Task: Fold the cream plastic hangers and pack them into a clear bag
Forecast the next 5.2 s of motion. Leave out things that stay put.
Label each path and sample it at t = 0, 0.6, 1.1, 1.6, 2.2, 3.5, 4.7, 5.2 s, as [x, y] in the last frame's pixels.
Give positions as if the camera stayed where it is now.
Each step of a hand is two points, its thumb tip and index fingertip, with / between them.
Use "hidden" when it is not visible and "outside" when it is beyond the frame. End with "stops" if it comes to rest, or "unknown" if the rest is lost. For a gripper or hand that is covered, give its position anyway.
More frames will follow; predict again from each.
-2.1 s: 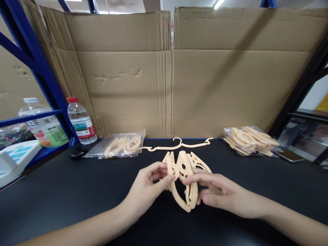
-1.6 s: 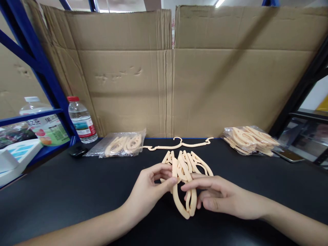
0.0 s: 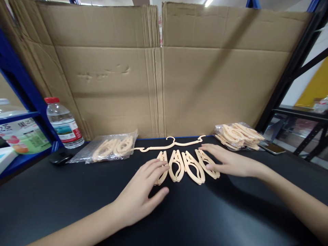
cream folding plastic hanger: [208, 163] [203, 158] [204, 161] stops
cream folding plastic hanger: [173, 143] [173, 143] [173, 143] [173, 144] [190, 125] [174, 147] [178, 186] [178, 190]
cream folding plastic hanger: [161, 167] [158, 163] [158, 165] [155, 166] stops
left hand: [167, 189]/[173, 169] [171, 208]/[177, 175] [156, 172]/[162, 160] [158, 176]/[164, 167] [155, 166]/[158, 163] [155, 164]/[154, 156] [166, 172]/[166, 167] [172, 180]/[170, 175]
right hand: [206, 168]/[199, 150] [190, 189]/[183, 161] [200, 144]/[195, 142] [194, 143]/[193, 144] [215, 133]/[214, 133] [210, 149]/[206, 148] [196, 172]/[192, 156] [188, 184]/[187, 185]

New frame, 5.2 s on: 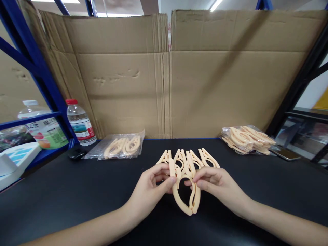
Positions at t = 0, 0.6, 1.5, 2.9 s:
cream folding plastic hanger: [186, 188] [183, 187] [178, 196] [150, 162]
left hand: [179, 178]/[177, 174] [179, 178]/[179, 172] [180, 179]/[178, 180] [178, 192]/[177, 168]
right hand: [195, 184]/[194, 184] [197, 209]/[182, 187] [195, 212]/[183, 202] [197, 190]/[188, 167]

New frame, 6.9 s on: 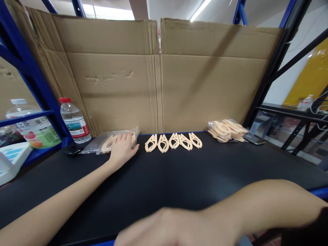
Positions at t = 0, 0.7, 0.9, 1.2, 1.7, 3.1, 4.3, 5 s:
cream folding plastic hanger: [195, 141] [195, 141] [195, 141] [195, 141] [195, 141] [202, 173] [184, 158] [184, 158]
cream folding plastic hanger: [185, 142] [185, 142] [185, 142] [185, 142] [185, 142] [185, 142] [185, 141] [211, 156]
clear plastic bag: [110, 142] [177, 160] [174, 161] [173, 158] [175, 157] [175, 168] [180, 170] [178, 169]
left hand: [137, 144]/[134, 137] [167, 188]/[171, 181] [169, 168]/[170, 170] [167, 170]/[173, 163] [167, 170]/[175, 168] [165, 186]/[184, 176] [166, 187]/[186, 172] [166, 187]/[185, 172]
right hand: outside [184, 157]/[180, 150] [182, 171]/[180, 164] [180, 166]/[181, 164] [184, 158]/[186, 160] [229, 180]/[216, 172] [185, 141]/[179, 138] [225, 159]/[218, 158]

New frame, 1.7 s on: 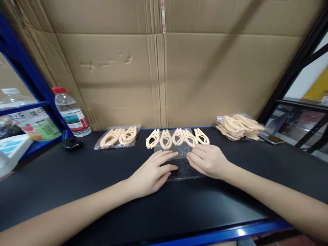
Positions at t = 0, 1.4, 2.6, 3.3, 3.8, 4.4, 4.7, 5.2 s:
cream folding plastic hanger: [201, 137] [215, 184] [191, 161] stops
cream folding plastic hanger: [190, 138] [190, 138] [190, 138] [222, 156] [213, 221] [171, 158] stops
clear plastic bag: [179, 161] [182, 171] [185, 173] [186, 174] [186, 175] [184, 175] [182, 176] [187, 182]
left hand: [169, 171]/[179, 170] [167, 192]/[189, 181] [168, 193]/[192, 177] [168, 193]/[191, 177] [168, 193]/[191, 172] [168, 198]/[191, 172] [168, 199]/[191, 174] [170, 202]/[194, 181]
right hand: [189, 158]/[192, 161] [253, 196]/[235, 186] [190, 139]/[183, 134] [239, 162]/[230, 159] outside/[234, 235] [175, 186]/[173, 179] [178, 201]/[178, 186] [186, 136]/[174, 135]

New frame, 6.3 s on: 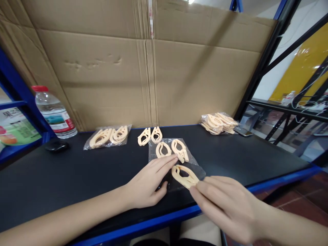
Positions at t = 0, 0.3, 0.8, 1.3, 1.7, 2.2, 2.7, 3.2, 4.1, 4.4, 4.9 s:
cream folding plastic hanger: [144, 137] [144, 137] [144, 137] [144, 137] [144, 137] [144, 137] [144, 137] [144, 137] [143, 138] [143, 138] [178, 131]
cream folding plastic hanger: [156, 135] [156, 135] [156, 135] [156, 136] [166, 131] [189, 167] [161, 153] [160, 151] [155, 149] stops
cream folding plastic hanger: [186, 177] [180, 150] [176, 149] stops
right hand: [207, 207]/[195, 206] [180, 172]/[182, 173] [175, 145]/[176, 149] [162, 132]/[153, 132] [175, 130]/[171, 130] [214, 174]/[206, 177] [170, 174]/[168, 174] [169, 174]/[164, 165] [154, 132]/[141, 131] [152, 135]/[143, 135] [189, 129]/[186, 125]

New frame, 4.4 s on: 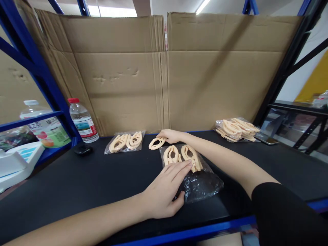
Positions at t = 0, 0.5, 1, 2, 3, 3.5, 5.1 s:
cream folding plastic hanger: [157, 143] [196, 138] [197, 177] [187, 155] [183, 155] [181, 155] [249, 122]
cream folding plastic hanger: [172, 156] [172, 156] [172, 156] [172, 156] [171, 158] [168, 159] [237, 129]
cream folding plastic hanger: [191, 157] [191, 157] [191, 157] [191, 157] [193, 155] [191, 155] [266, 120]
clear plastic bag: [191, 173] [191, 172] [187, 171] [191, 173] [183, 160] [181, 161] [250, 126]
left hand: [180, 193]/[195, 166] [180, 191]/[196, 166] [180, 190]/[193, 163] [161, 185]/[175, 181] [163, 169]/[159, 169] [162, 172]/[167, 173] [220, 111]/[224, 115]
right hand: [166, 140]/[157, 140] [207, 136]/[203, 132] [204, 199]/[199, 196] [221, 163]/[209, 159] [205, 160]/[209, 158] [201, 163]/[198, 165] [260, 98]/[257, 101]

